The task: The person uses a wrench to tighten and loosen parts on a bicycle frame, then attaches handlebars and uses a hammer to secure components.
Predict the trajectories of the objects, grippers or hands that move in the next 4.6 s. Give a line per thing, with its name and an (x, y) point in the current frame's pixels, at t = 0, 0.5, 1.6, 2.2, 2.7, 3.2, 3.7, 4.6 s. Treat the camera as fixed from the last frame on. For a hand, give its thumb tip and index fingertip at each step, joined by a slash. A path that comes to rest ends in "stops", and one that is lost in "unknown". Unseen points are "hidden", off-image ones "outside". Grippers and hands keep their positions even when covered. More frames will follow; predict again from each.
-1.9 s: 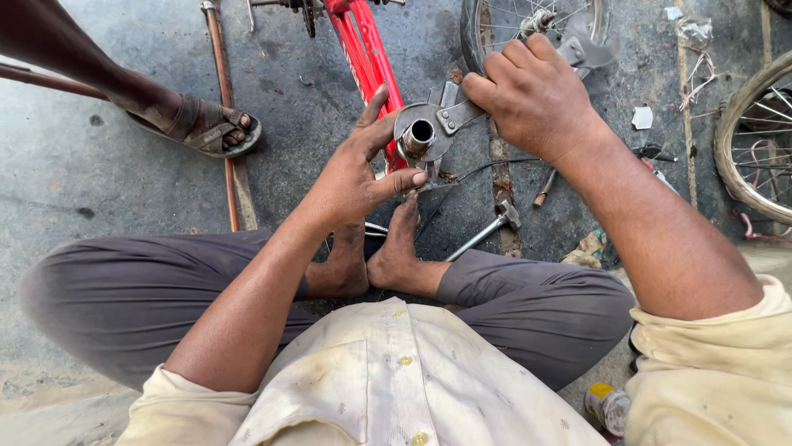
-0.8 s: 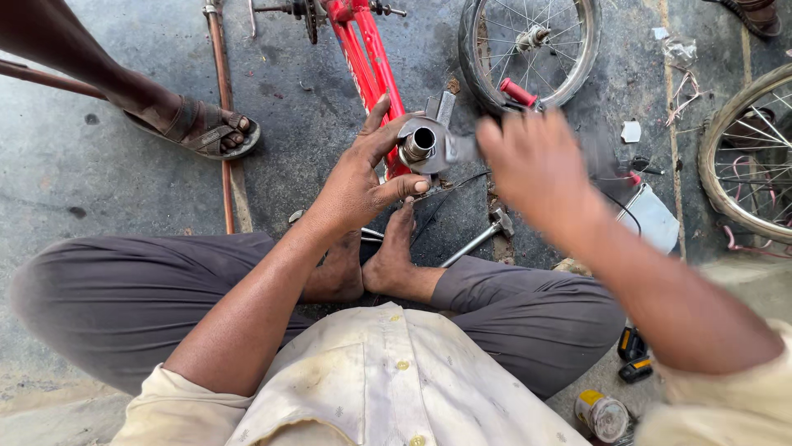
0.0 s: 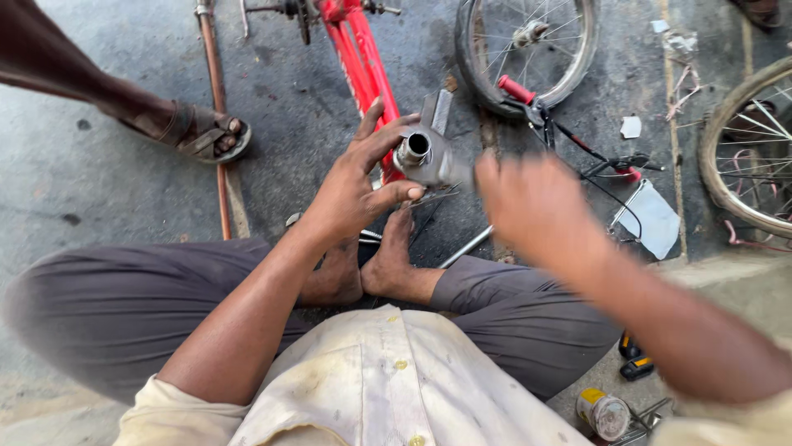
large flat double-ended wrench: (510, 196) (512, 82) (511, 211) (505, 114) (516, 100) (499, 238) (499, 86) (531, 126)
right hand: (491, 186)/(490, 167) (490, 96)/(484, 89) (493, 185)/(498, 164) (486, 115)/(476, 102) (497, 106)/(487, 96) (498, 211)/(498, 191) (476, 97)/(473, 92) (513, 122)/(506, 115)

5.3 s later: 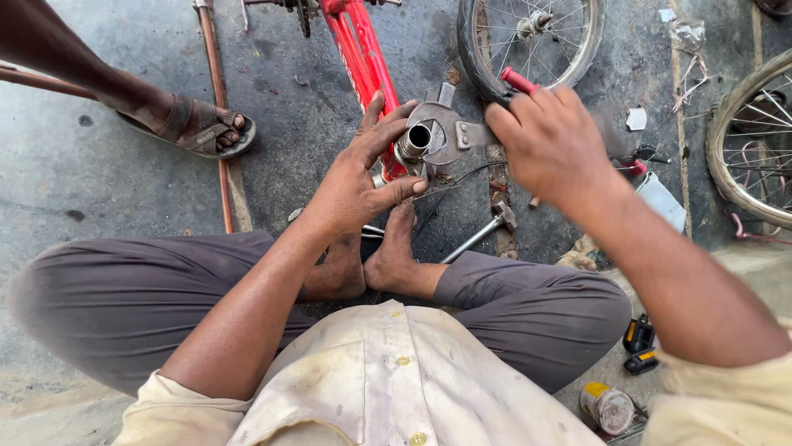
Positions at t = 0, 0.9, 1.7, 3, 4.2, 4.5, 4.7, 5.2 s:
large flat double-ended wrench: (532, 136) (502, 88) (499, 84) (531, 127) (495, 86) (517, 216) (529, 131) (503, 221)
right hand: (508, 136)/(503, 131) (491, 99)/(480, 92) (480, 95)/(471, 88) (518, 125)/(505, 116) (479, 96)/(474, 89) (504, 198)/(509, 196) (515, 128)/(504, 117) (486, 205)/(497, 201)

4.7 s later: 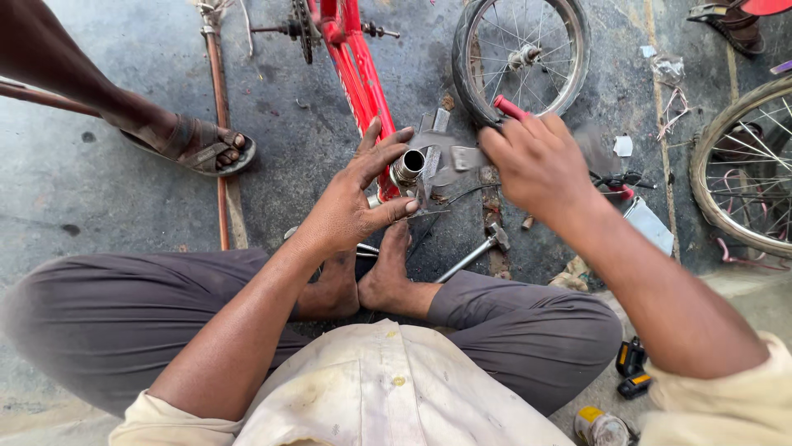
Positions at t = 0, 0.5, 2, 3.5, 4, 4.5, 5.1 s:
large flat double-ended wrench: (520, 156) (495, 240) (505, 139) (501, 211) (472, 104) (475, 107) (495, 180)
left hand: (415, 211)/(413, 147) (421, 210)/(412, 145) (409, 217)/(424, 205) (395, 200)/(431, 187) (366, 203)/(430, 197) (380, 213)/(410, 191) (363, 202)/(407, 186)
right hand: (507, 152)/(496, 142) (479, 225)/(490, 221) (503, 141)/(488, 131) (516, 221)/(512, 191) (462, 98)/(453, 89) (476, 108)/(465, 104) (486, 176)/(485, 167)

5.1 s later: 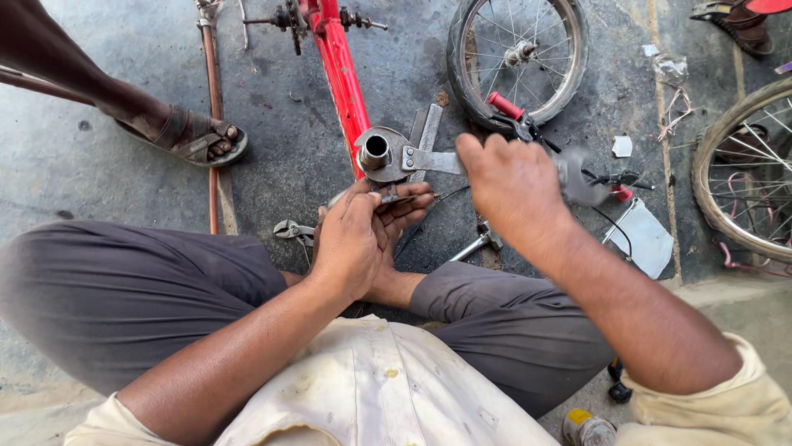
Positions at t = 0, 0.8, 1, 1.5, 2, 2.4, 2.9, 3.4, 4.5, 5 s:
large flat double-ended wrench: (485, 167) (473, 110) (473, 97) (498, 153) (484, 215) (469, 105) (483, 117) (485, 125) (471, 237) (471, 237)
red bicycle frame with fork: (339, 68) (350, 71) (348, 66) (354, 73) (355, 76) (354, 71) (346, 66) (351, 66) (372, 62) (358, 47)
left hand: (352, 186)/(398, 173) (376, 189)/(412, 173) (349, 190)/(411, 176) (382, 194)/(409, 171) (388, 195)/(410, 174) (386, 195)/(414, 176) (354, 184)/(400, 172) (347, 189)/(414, 171) (408, 192)/(372, 106) (423, 128)/(405, 113)
right hand: (477, 163)/(475, 154) (469, 110)/(455, 101) (470, 98)/(454, 89) (484, 149)/(482, 144) (484, 205)/(485, 195) (469, 100)/(453, 93) (474, 117)/(461, 106) (480, 123)/(470, 115) (428, 209)/(437, 167) (380, 195)/(393, 183)

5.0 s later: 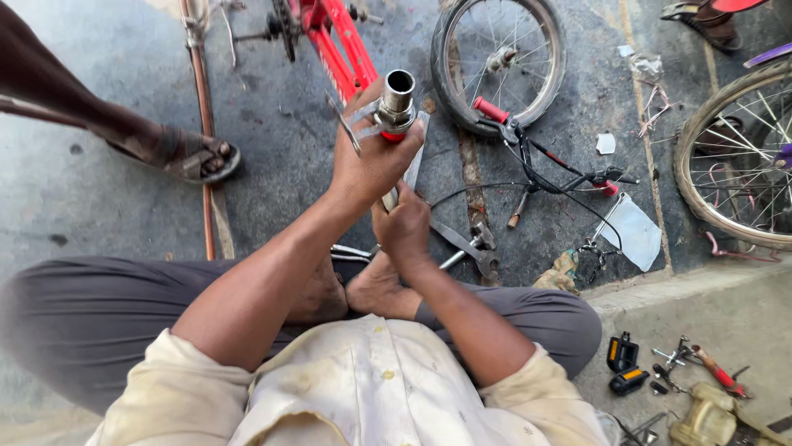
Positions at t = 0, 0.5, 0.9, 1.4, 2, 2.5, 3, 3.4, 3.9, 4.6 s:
red bicycle frame with fork: (346, 56) (348, 51) (343, 59) (352, 74) (328, 73) (328, 73) (328, 73) (328, 73) (337, 73) (332, 58)
small thin metal spanner: (230, 38) (230, 38) (230, 38) (230, 38) (230, 38) (230, 38) (230, 38) (230, 38) (230, 38) outside
left hand: (413, 134)/(396, 120) (413, 123)/(397, 107) (405, 150)/(395, 135) (367, 225)/(346, 154) (375, 273)/(371, 224) (376, 275)/(371, 236) (375, 274)/(368, 245) (381, 274)/(372, 251) (346, 270)/(335, 257) (251, 5)/(218, 20)
right hand: (373, 200)/(386, 188) (359, 214)/(383, 192) (376, 199)/(375, 179) (390, 211)/(386, 180) (393, 239)/(396, 213) (398, 247)/(399, 228) (404, 257)/(402, 232) (399, 260)/(399, 239) (409, 218)/(407, 200) (371, 199)/(365, 185)

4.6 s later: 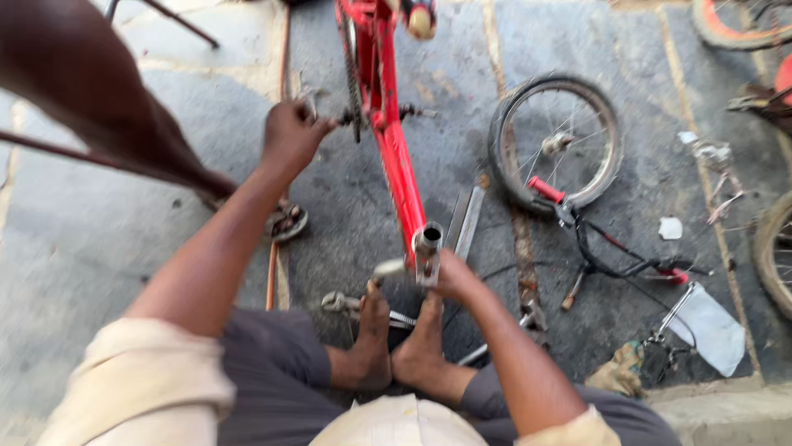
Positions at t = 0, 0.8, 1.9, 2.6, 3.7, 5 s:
red bicycle frame with fork: (394, 161) (404, 155) (481, 204) stops
black handlebar with red grips and brake cables: (600, 266) (600, 266) (595, 290) (597, 273) (606, 269) (686, 332)
dirty tan and green rag: (621, 368) (621, 368) (621, 368) (621, 368) (541, 321) (601, 392)
small thin metal spanner: (309, 107) (359, 55) hidden hidden hidden hidden
left hand: (335, 122)/(308, 133) (379, 62)/(361, 54) (369, 306)/(353, 299) (527, 319)/(518, 297) (590, 275)/(585, 269) (667, 352)/(658, 297)
right hand: (415, 282)/(411, 268) (411, 295)/(410, 280) (568, 304)/(580, 289) (573, 283)/(582, 271) (559, 324)/(574, 313) (595, 392)/(611, 384)

